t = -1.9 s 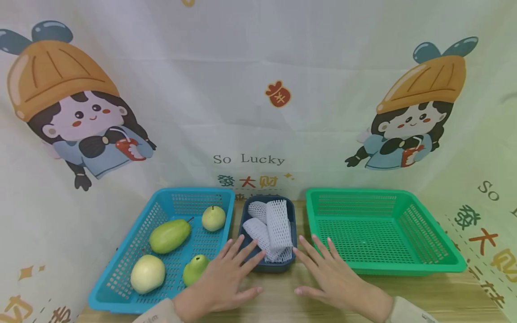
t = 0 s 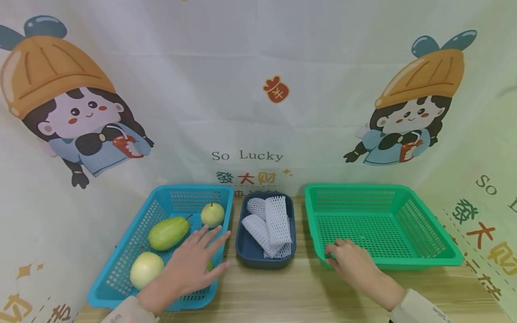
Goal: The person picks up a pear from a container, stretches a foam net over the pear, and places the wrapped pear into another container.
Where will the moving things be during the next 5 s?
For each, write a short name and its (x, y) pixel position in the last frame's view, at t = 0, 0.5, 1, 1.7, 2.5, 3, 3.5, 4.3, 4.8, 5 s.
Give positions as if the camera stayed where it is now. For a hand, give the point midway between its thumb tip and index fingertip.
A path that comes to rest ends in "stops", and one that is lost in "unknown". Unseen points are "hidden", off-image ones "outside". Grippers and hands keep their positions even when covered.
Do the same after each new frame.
green pear: (204, 266) (204, 266) (204, 266) (197, 269) (199, 270) (197, 266) (198, 255) (223, 252) (251, 277) (262, 291)
left hand: (226, 240) (213, 240) (201, 247) (202, 256) (201, 256) (199, 253) (200, 243) (222, 239) (249, 264) (260, 276)

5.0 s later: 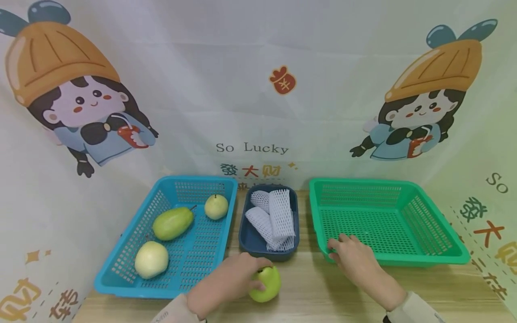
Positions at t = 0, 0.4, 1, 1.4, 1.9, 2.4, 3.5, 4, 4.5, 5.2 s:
green pear: (264, 284) (272, 294) (276, 299) stops
left hand: (263, 269) (270, 280) (274, 284) (276, 284) (281, 273) (263, 247) stops
right hand: (319, 248) (319, 248) (319, 248) (319, 248) (319, 248) (320, 248) (318, 246) (296, 229) (279, 226) (274, 228)

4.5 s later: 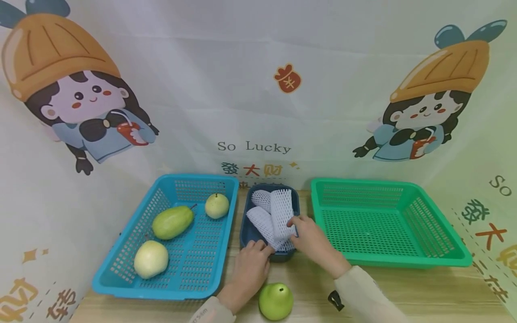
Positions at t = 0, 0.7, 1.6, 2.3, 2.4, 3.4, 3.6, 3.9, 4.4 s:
white foam net sleeve: (283, 214) (282, 215) (284, 213) (293, 218) (295, 222) (310, 262) (311, 262) (311, 259) (305, 248)
left hand: (265, 248) (265, 249) (265, 250) (265, 249) (265, 249) (265, 249) (265, 248) (266, 247) (277, 249)
right hand: (281, 227) (275, 228) (279, 224) (288, 230) (291, 235) (304, 272) (305, 273) (306, 273) (306, 265)

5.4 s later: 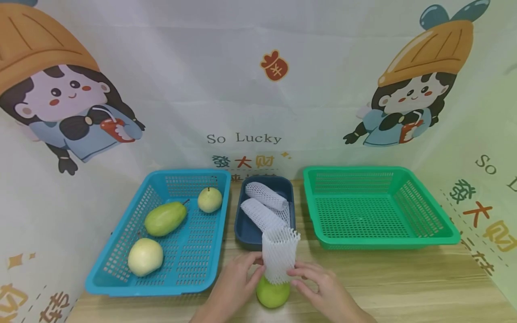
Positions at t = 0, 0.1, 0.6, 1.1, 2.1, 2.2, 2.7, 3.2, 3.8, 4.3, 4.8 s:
white foam net sleeve: (279, 257) (280, 260) (279, 253) (278, 253) (277, 273) (278, 273) (279, 274) (277, 279) (274, 282) stops
left hand: (259, 255) (259, 256) (259, 273) (266, 279) (267, 282) (267, 281) (266, 276) (265, 279) (263, 284) (262, 280) (263, 277)
right hand: (281, 270) (282, 272) (277, 248) (267, 247) (265, 275) (265, 276) (264, 279) (264, 280) (271, 277) (274, 279) (273, 274)

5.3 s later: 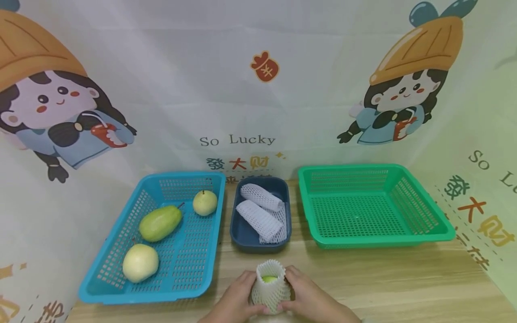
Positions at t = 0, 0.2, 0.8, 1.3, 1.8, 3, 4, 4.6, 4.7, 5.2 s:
green pear: (271, 293) (271, 293) (270, 282) (278, 293) (278, 298) stops
white foam net sleeve: (271, 288) (271, 288) (271, 276) (275, 289) (276, 296) (279, 300) (276, 299) (270, 301) stops
left hand: (262, 283) (261, 283) (259, 269) (264, 286) (264, 290) (276, 289) (271, 285) (258, 282) (252, 278) (221, 263)
right hand: (268, 282) (268, 283) (272, 268) (274, 283) (276, 284) (278, 282) (269, 279) (265, 287) stops

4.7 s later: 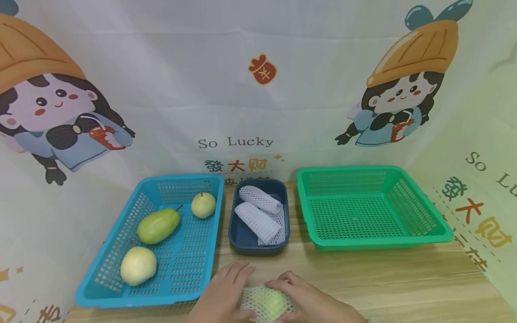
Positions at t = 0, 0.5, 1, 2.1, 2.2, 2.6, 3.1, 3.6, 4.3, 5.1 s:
green pear: (273, 303) (274, 302) (274, 302) (290, 266) (295, 258) (308, 224) (317, 194) (328, 185) (329, 203) (330, 203)
white foam net sleeve: (267, 303) (269, 302) (268, 302) (284, 265) (289, 257) (302, 223) (310, 194) (324, 185) (325, 204) (326, 205)
left hand: (250, 280) (219, 265) (199, 284) stops
right hand: (264, 291) (263, 293) (265, 292) (283, 258) (286, 250) (298, 219) (307, 191) (315, 182) (317, 199) (318, 200)

